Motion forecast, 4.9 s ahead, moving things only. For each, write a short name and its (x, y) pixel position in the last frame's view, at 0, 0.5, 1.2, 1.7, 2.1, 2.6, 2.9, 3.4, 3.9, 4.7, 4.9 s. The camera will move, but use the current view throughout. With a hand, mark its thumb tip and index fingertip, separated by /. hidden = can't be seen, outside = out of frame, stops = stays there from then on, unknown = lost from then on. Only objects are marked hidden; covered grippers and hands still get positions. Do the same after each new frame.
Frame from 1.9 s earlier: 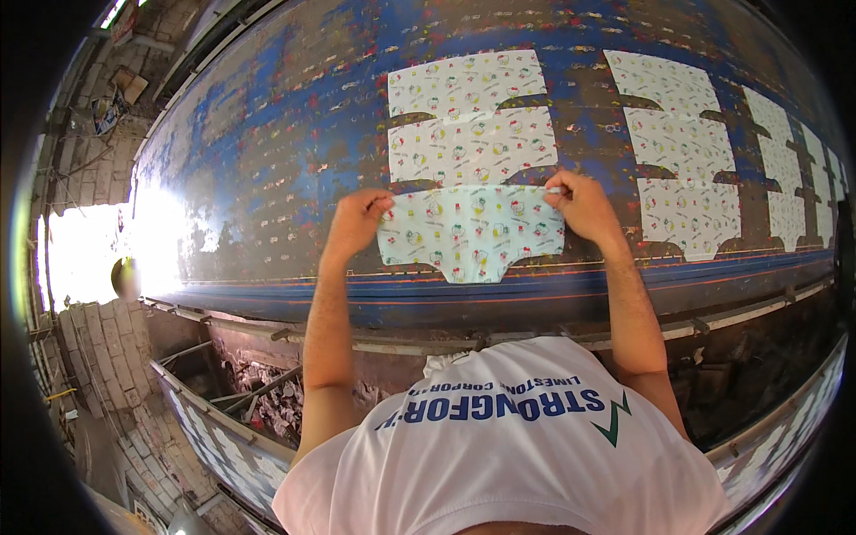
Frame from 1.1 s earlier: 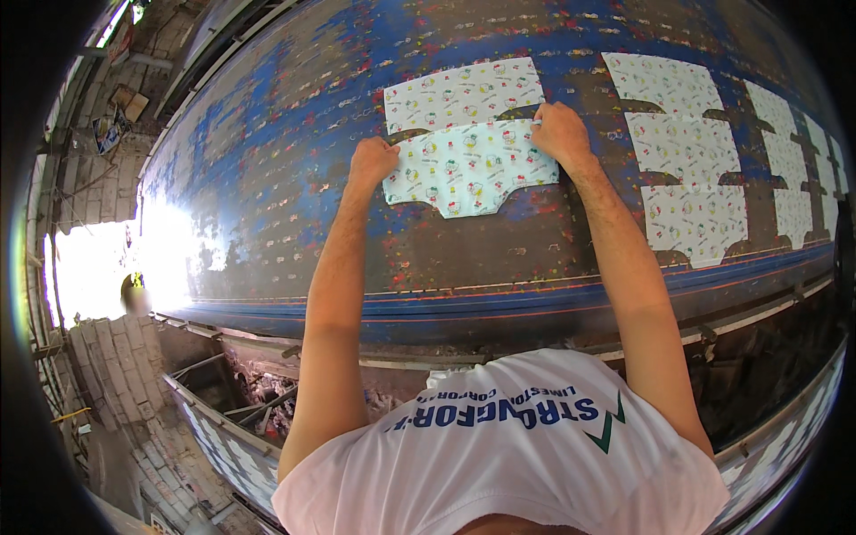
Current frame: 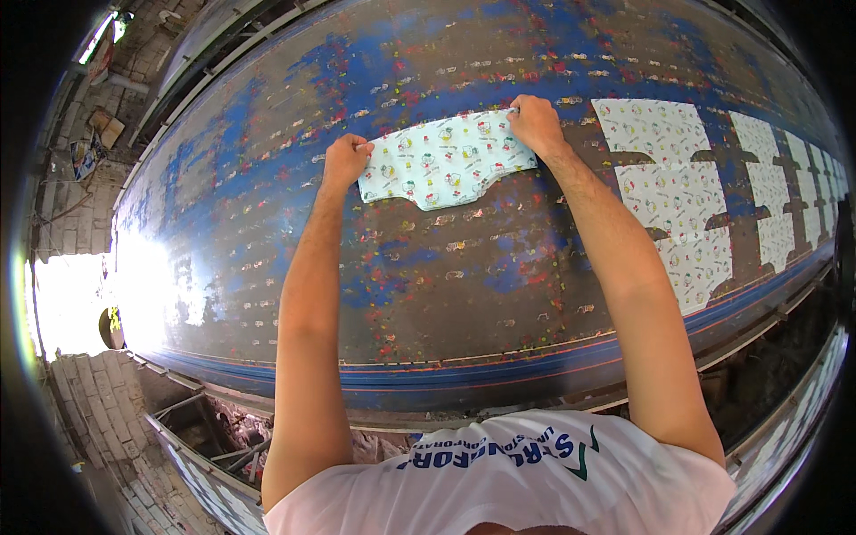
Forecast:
stack of pale blue printed fabric panels: (445, 160) (449, 159) (565, 343) (679, 380) (702, 348) (673, 271) (666, 269) (665, 268) (694, 278) (646, 194) (648, 196)
left hand: (370, 146)/(362, 142) (377, 145)/(364, 145) (457, 346)/(460, 334) (625, 385)/(626, 374) (646, 349)/(645, 338) (623, 252)/(619, 246) (611, 248)/(604, 242) (603, 244)/(598, 237) (661, 269)/(651, 259) (584, 168)/(572, 165) (589, 168)/(575, 170)
right hand: (510, 116)/(515, 107) (516, 122)/(515, 110) (650, 299)/(656, 290) (729, 356)/(733, 346) (749, 327)/(753, 316) (719, 234)/(719, 225) (710, 229)/(711, 220) (707, 239)/(709, 229) (718, 244)/(717, 235) (692, 163)/(691, 155) (695, 166)/(691, 156)

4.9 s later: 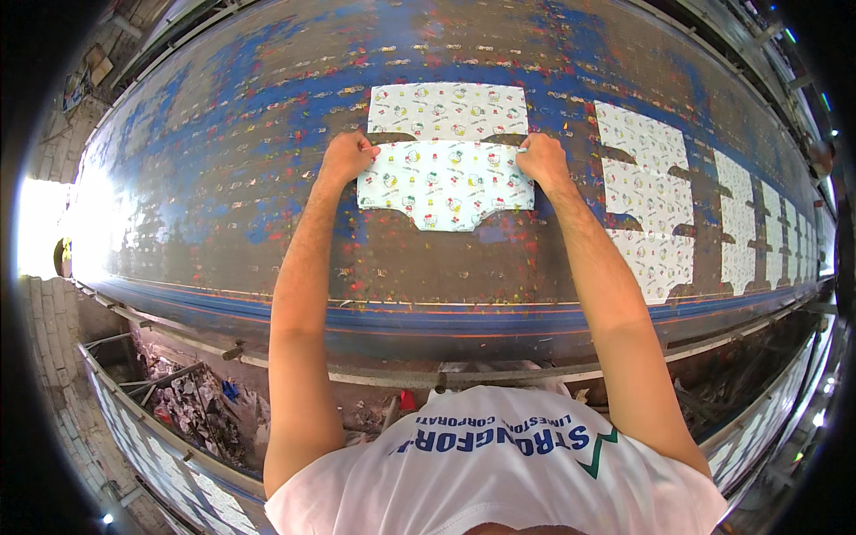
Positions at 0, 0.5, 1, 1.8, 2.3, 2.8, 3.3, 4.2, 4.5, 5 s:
stack of pale blue printed fabric panels: (445, 183) (447, 186) (449, 121) (446, 118) (556, 233) (660, 297) (631, 263) (635, 268) (632, 265) (653, 233)
left hand: (377, 151)/(365, 153) (380, 151)/(372, 150) (371, 90)/(367, 92) (392, 91)/(390, 87) (494, 248)/(493, 238) (623, 304)/(616, 300) (583, 228)/(575, 219) (587, 240)/(587, 230) (585, 242)/(586, 231) (607, 196)/(602, 188)
right hand: (522, 157)/(524, 147) (520, 162)/(526, 151) (527, 102)/(532, 96) (505, 111)/(503, 101) (618, 221)/(620, 206) (690, 287)/(693, 278) (677, 240)/(678, 232) (675, 247)/(677, 238) (671, 244)/(671, 237) (693, 216)/(692, 208)

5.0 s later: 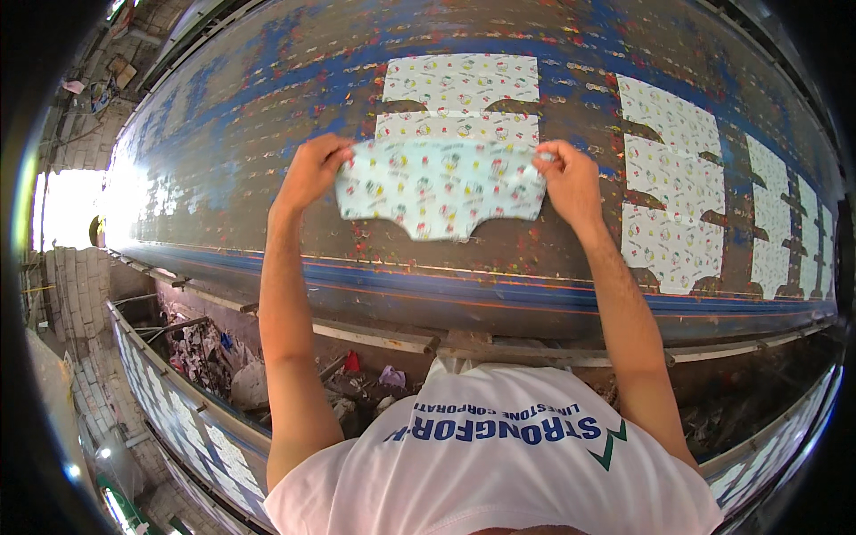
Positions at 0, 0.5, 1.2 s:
stack of pale blue printed fabric panels: (439, 186) (461, 152) (461, 155)
left hand: (349, 153)/(353, 146) (393, 124)/(387, 118) (397, 127)/(389, 120)
right hand: (538, 161)/(540, 151) (535, 125)/(540, 116) (535, 132)/(545, 125)

